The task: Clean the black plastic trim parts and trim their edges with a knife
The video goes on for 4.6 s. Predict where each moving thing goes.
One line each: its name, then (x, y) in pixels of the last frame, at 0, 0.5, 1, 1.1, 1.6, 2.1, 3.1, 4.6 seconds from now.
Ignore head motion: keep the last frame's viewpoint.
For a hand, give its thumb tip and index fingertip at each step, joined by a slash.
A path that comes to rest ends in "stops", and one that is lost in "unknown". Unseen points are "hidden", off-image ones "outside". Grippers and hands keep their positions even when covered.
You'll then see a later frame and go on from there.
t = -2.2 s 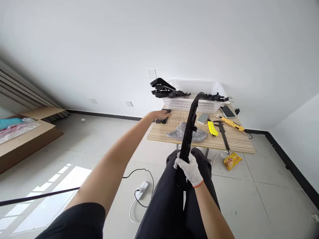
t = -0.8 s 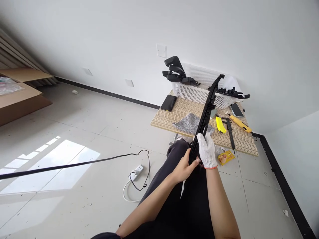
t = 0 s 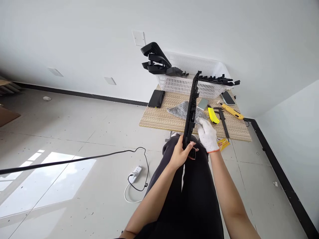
long black plastic trim part: (191, 112) (192, 113) (191, 113) (191, 114) (188, 129) (190, 129) (193, 129) (195, 110)
black caliper: (223, 121) (222, 117) (231, 108) (230, 101) (212, 86) (210, 94) (217, 92) (214, 94)
left hand: (193, 142)/(191, 138) (195, 142)/(191, 139) (194, 143)/(190, 140) (195, 145)/(191, 142) (193, 162)/(189, 157) (190, 176)/(186, 167) (191, 176)/(189, 167) (197, 154)/(192, 145)
right hand: (199, 125)/(196, 119) (222, 123)/(228, 120) (231, 113)/(231, 116) (230, 105)/(234, 113) (209, 92)/(217, 90) (210, 98)/(216, 94) (216, 96)/(225, 93) (213, 99)/(222, 87)

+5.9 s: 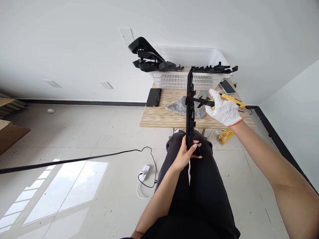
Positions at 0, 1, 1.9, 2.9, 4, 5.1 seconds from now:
long black plastic trim part: (190, 110) (192, 102) (191, 95) (191, 85) (191, 84) (194, 85)
black caliper: (208, 103) (207, 110) (207, 112) (205, 112) (205, 117) (206, 112)
left hand: (197, 144)/(192, 136) (193, 143)/(195, 138) (195, 135)/(195, 130) (193, 124)/(194, 123) (197, 128)/(196, 123) (198, 129)/(197, 123)
right hand: (208, 106)/(214, 90) (207, 112)/(212, 96) (209, 115)/(212, 99) (206, 115)/(210, 98) (206, 118)/(210, 104) (205, 115)/(212, 97)

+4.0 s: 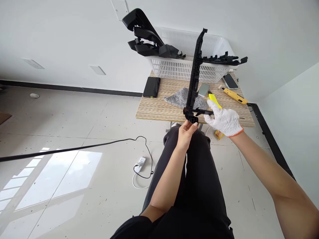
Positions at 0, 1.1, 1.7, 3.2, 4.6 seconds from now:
long black plastic trim part: (195, 75) (198, 77) (199, 77) (203, 79) (196, 81)
black caliper: (206, 112) (208, 107) (209, 102) (212, 96) (221, 97)
right hand: (208, 114)/(213, 99) (206, 110)/(216, 91) (210, 104)/(211, 89) (213, 99)/(219, 81) (223, 102)/(225, 95)

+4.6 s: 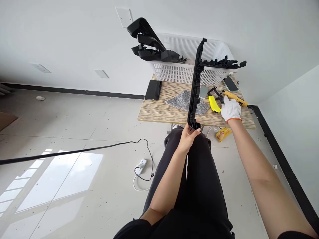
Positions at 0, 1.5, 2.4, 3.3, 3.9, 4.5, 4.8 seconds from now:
long black plastic trim part: (196, 84) (199, 69) (195, 72) (192, 73) stops
bright yellow and black utility knife: (214, 104) (208, 115) (207, 111) (204, 110) (203, 110) (202, 110) (200, 114)
left hand: (201, 128)/(199, 121) (185, 101)/(193, 102) (185, 101)/(185, 95) (184, 100)/(182, 93) (182, 103)/(180, 93) stops
right hand: (223, 104)/(225, 97) (213, 115)/(213, 115) (210, 113)/(210, 112) (207, 112)/(207, 111) (206, 113)/(205, 111) stops

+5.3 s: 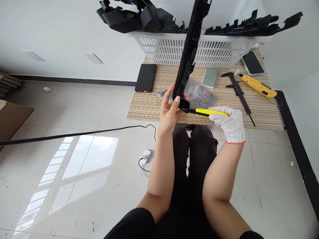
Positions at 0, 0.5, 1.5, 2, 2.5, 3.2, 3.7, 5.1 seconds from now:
bright yellow and black utility knife: (204, 113) (207, 109) (212, 105) (206, 112) (207, 109) (211, 106) (209, 108) (205, 111)
left hand: (177, 98)/(173, 82) (177, 98)/(173, 82) (177, 99)/(174, 83) (176, 99)/(174, 82) (177, 98)/(174, 83) (177, 97)/(175, 84) (176, 97)/(174, 84) (178, 96)/(184, 92)
right hand: (208, 115)/(210, 109) (211, 116)/(212, 107) (217, 112)/(219, 104) (214, 113)/(215, 105) (215, 113)/(215, 105) (216, 111)/(217, 104) (215, 112)/(216, 105) (213, 114)/(213, 105)

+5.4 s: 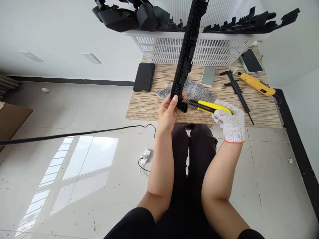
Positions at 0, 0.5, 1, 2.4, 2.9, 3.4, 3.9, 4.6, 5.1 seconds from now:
long black plastic trim part: (188, 48) (188, 48) (196, 56) (194, 57) (191, 57) stops
bright yellow and black utility knife: (206, 106) (213, 102) (215, 102) (201, 106) (204, 104) (206, 102) (204, 106) (204, 107) (202, 109)
left hand: (177, 95)/(182, 91) (176, 95)/(182, 92) (180, 96)/(188, 101) (200, 114)/(190, 110) (193, 114)/(190, 109) stops
right hand: (214, 111)/(215, 103) (219, 108)/(220, 101) (222, 107)/(225, 101) (206, 112)/(208, 107) (208, 113)/(210, 103) (209, 113)/(210, 102) (206, 114)/(207, 105) (207, 114)/(207, 105) (205, 115)/(206, 105)

